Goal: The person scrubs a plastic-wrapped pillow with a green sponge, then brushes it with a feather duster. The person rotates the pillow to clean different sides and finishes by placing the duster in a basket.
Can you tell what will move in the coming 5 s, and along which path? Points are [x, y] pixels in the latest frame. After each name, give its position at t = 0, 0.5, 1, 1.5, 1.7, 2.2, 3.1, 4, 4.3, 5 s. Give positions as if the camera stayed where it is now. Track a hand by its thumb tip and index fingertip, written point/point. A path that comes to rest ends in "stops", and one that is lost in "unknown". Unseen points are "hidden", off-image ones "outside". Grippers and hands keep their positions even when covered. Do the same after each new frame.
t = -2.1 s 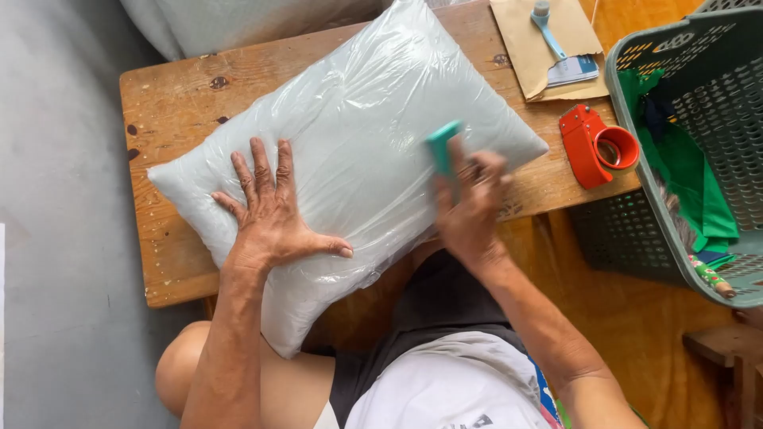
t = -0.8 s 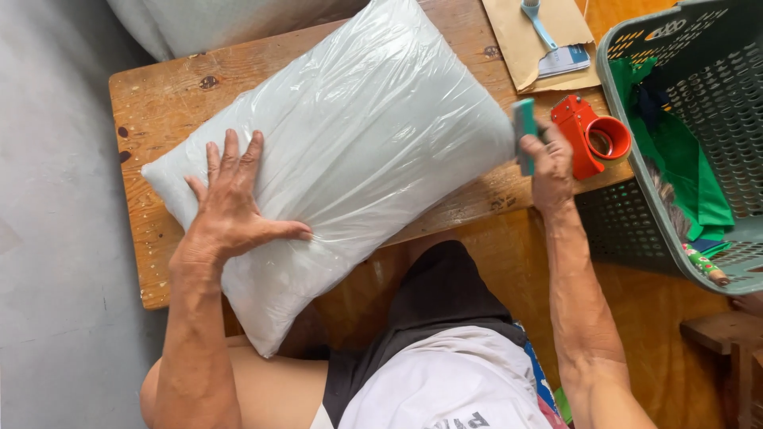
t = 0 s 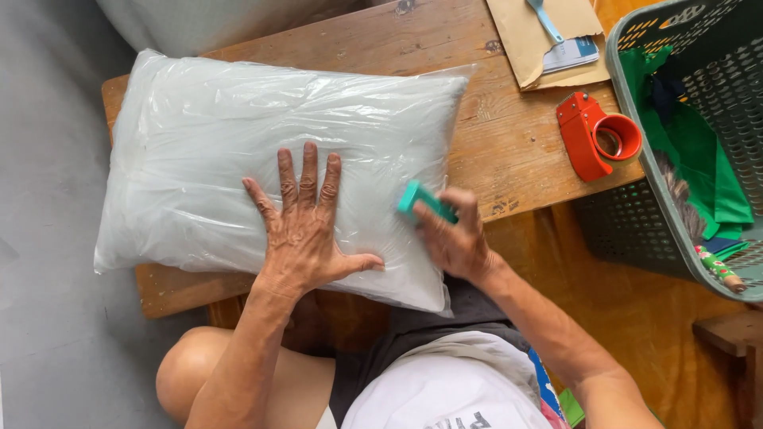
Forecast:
green sponge brush: [426, 205] [398, 157] [442, 81] [449, 156] [442, 302] [445, 114] [429, 317] [428, 257] [438, 150] [428, 76]
left hand: [382, 268]/[336, 156] [383, 272]/[333, 159] [388, 268]/[336, 157] [386, 268]/[333, 153] [386, 268]/[335, 152] [389, 265]/[333, 148] [387, 255]/[338, 142] [387, 260]/[337, 140] [384, 255]/[332, 139] [391, 261]/[337, 150]
right hand: [421, 221]/[420, 203] [396, 178]/[390, 153] [445, 88]/[447, 58] [451, 175]/[447, 142] [446, 316]/[428, 287] [452, 139]/[451, 102] [455, 308]/[416, 307] [434, 268]/[431, 239] [436, 164]/[448, 131] [437, 78]/[431, 68]

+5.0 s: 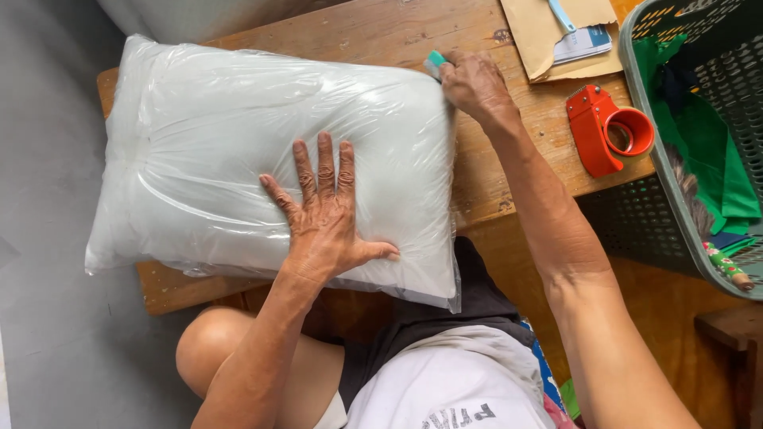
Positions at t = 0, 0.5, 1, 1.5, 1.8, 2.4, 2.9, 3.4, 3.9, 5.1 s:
plastic-wrapped white pillow: [281, 167] [278, 164] [288, 159] [323, 123] [318, 139] [321, 142] [305, 150] [310, 145] stops
green sponge brush: [438, 64] [455, 216] [455, 298] [526, 103] [393, 88] [269, 268] [391, 74] [368, 82] [377, 118] [456, 101]
left hand: [399, 256]/[344, 143] [403, 248]/[339, 136] [152, 130]/[41, 139] [227, 211]/[257, 234] [302, 259]/[256, 254] [229, 310]/[257, 246] [274, 266]/[295, 237] [289, 273]/[299, 235] [285, 261]/[301, 234] [277, 263]/[301, 236]
right hand: [447, 66]/[440, 55] [450, 213]/[447, 196] [460, 291]/[444, 266] [522, 93]/[539, 72] [392, 104]/[401, 59] [273, 282]/[253, 263] [387, 88]/[404, 55] [365, 95]/[384, 50] [382, 133]/[385, 94] [453, 101]/[468, 79]

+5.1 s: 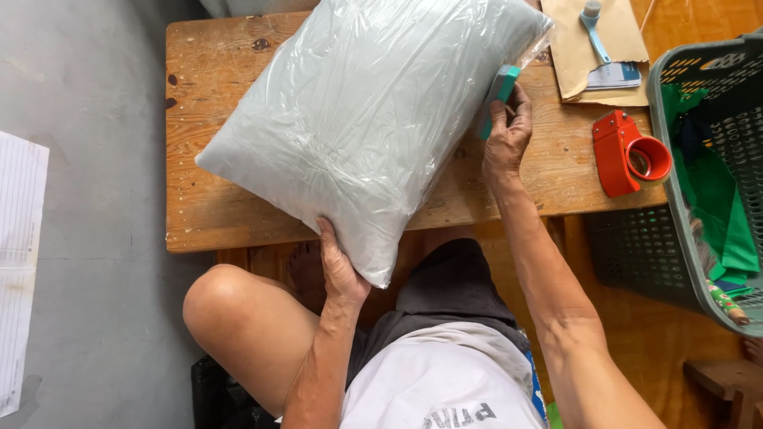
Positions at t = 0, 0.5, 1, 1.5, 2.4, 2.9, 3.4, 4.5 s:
green sponge brush: [498, 100] [395, 251] [359, 230] [352, 255] [404, 308] [315, 216] [345, 191] [371, 329]
left hand: [319, 207]/[341, 192] [326, 201]/[352, 191] [303, 233]/[335, 209] [310, 247]/[359, 227] [305, 248]/[371, 216] [300, 246]/[360, 219] [305, 220]/[353, 197] [315, 211]/[354, 197]
right hand: [497, 100]/[513, 82] [399, 274]/[401, 235] [369, 249]/[347, 210] [375, 258]/[359, 251] [436, 311]/[415, 299] [344, 213]/[320, 208] [355, 206]/[335, 177] [380, 344]/[361, 310]

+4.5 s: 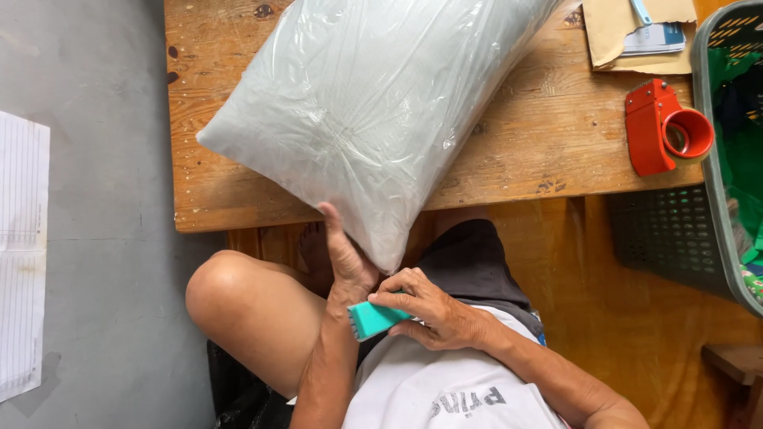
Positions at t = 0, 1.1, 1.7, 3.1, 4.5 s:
plastic-wrapped white pillow: [379, 86] [428, 61] [434, 66] [439, 62] [441, 61]
green sponge brush: [379, 316] [590, 90] [524, 77] [524, 145] [399, 230]
left hand: [320, 194]/[362, 178] [372, 164]/[386, 148] [386, 156]/[411, 147] [405, 161]/[427, 158] [352, 198]/[406, 184]
right hand: [388, 330]/[368, 296] [585, 95]/[627, 67] [522, 95]/[544, 60] [514, 163]/[545, 126] [412, 239]/[401, 221]

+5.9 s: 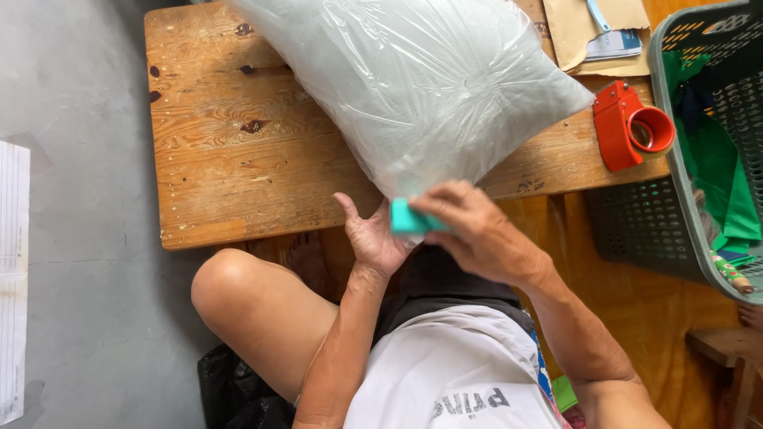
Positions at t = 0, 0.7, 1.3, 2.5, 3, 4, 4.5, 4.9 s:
plastic-wrapped white pillow: [411, 66] [406, 65] [406, 65] [395, 62] [380, 72] [397, 83] [403, 90] [402, 88]
green sponge brush: [416, 217] [500, 84] [509, 148] [606, 103] [546, 88] [326, 155] [350, 161] [411, 251]
left hand: [333, 198]/[404, 175] [333, 193]/[407, 169] [332, 189]/[405, 167] [403, 199]/[401, 194] [395, 214]/[398, 218] [334, 176]/[307, 147] [353, 186]/[338, 154] [409, 273]/[391, 239]
right hand: [427, 238]/[409, 204] [497, 97]/[513, 57] [495, 168]/[523, 127] [583, 106]/[637, 81] [525, 92]/[555, 58] [424, 79]/[443, 26] [427, 71]/[441, 34] [432, 72]/[437, 40]

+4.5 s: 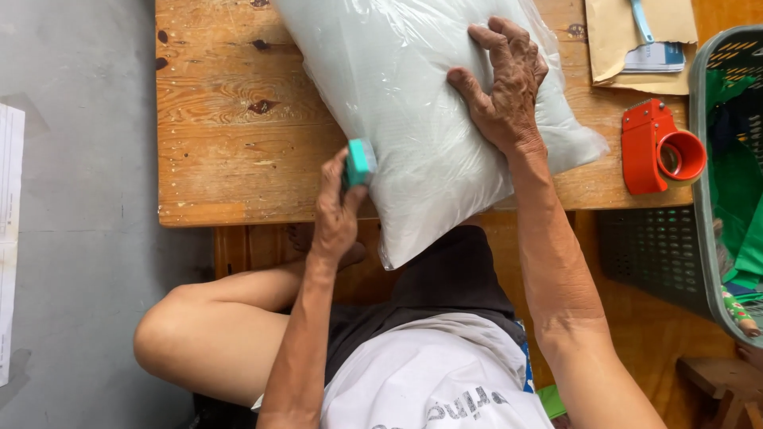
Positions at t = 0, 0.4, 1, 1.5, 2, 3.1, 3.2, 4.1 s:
plastic-wrapped white pillow: [423, 89] [422, 88] [424, 79] [425, 71] [408, 76] [366, 62] [359, 56] [339, 74]
green sponge brush: [359, 164] [413, 270] [430, 272] [601, 198] [638, 15] [630, 25] stops
feather duster: [721, 265] [721, 265] [721, 265] [721, 265] [721, 265] outside outside [328, 223]
left hand: [359, 186]/[347, 149] [408, 283]/[393, 247] [415, 285]/[417, 259] [457, 249]/[398, 194] [408, 224]/[376, 206] [336, 176]/[343, 161] [315, 179]/[330, 155] [263, 195]/[203, 176]
right hand: [451, 73]/[471, 33] [456, 75]/[466, 39] [443, 149]/[455, 104] [578, 217]/[567, 179] [608, 42]/[636, 35] outside unknown

